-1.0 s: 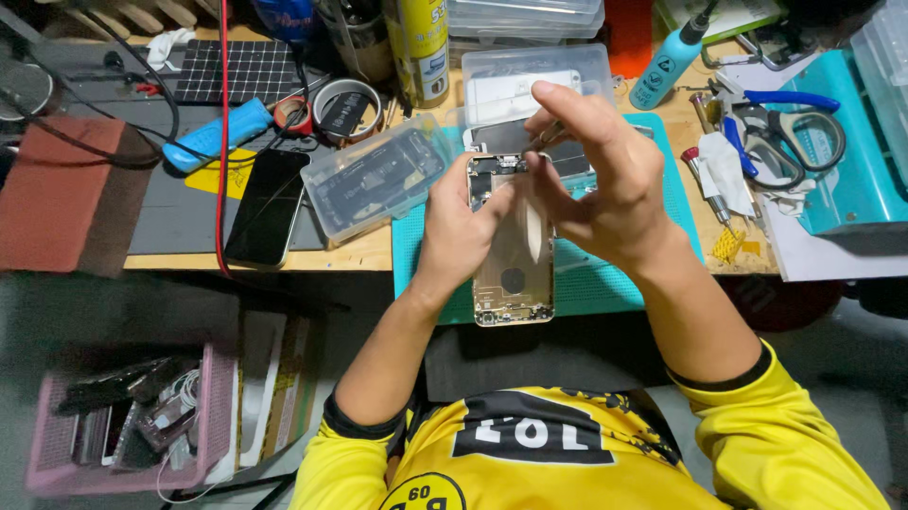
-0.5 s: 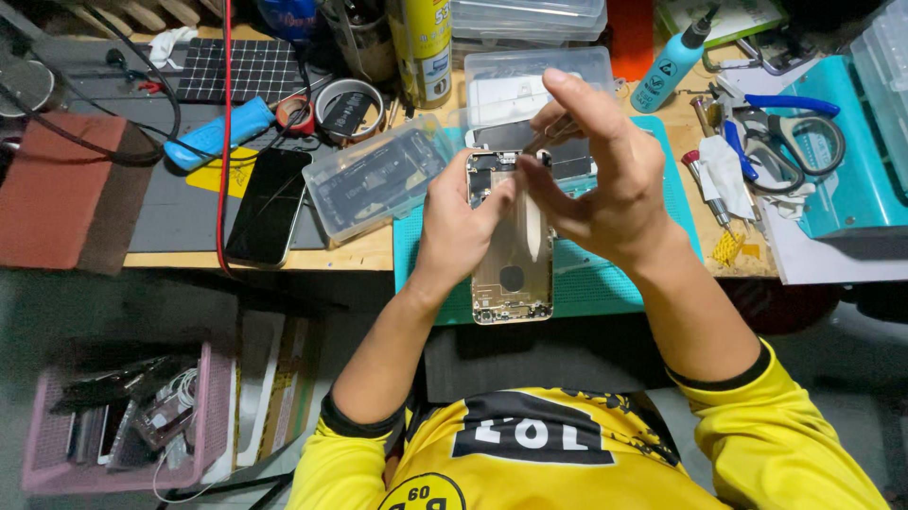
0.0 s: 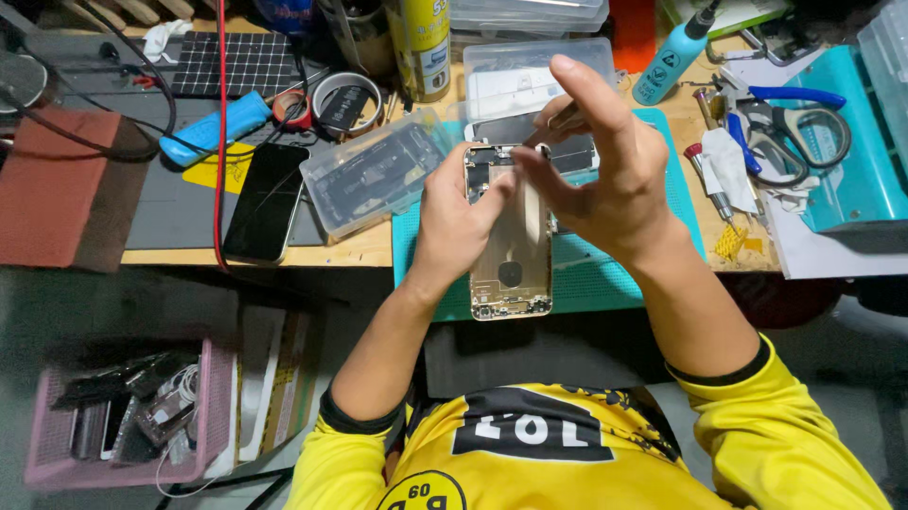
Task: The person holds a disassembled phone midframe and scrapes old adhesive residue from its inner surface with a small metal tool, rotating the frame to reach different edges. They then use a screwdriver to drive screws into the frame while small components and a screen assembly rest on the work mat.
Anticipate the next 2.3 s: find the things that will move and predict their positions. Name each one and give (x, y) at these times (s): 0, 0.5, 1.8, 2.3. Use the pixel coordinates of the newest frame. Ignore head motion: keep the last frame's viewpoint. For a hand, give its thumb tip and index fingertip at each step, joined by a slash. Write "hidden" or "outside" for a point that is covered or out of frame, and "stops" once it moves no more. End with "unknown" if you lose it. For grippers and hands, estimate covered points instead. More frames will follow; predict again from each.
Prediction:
small metal screwdriver: (556, 123) (563, 125) (595, 149) (575, 154)
left hand: (509, 177)/(505, 153) (509, 180)/(503, 158) (498, 187)/(490, 168) (519, 195)/(517, 166)
right hand: (524, 141)/(564, 65) (525, 145)/(574, 65) (561, 164)/(595, 121) (549, 155)/(578, 109)

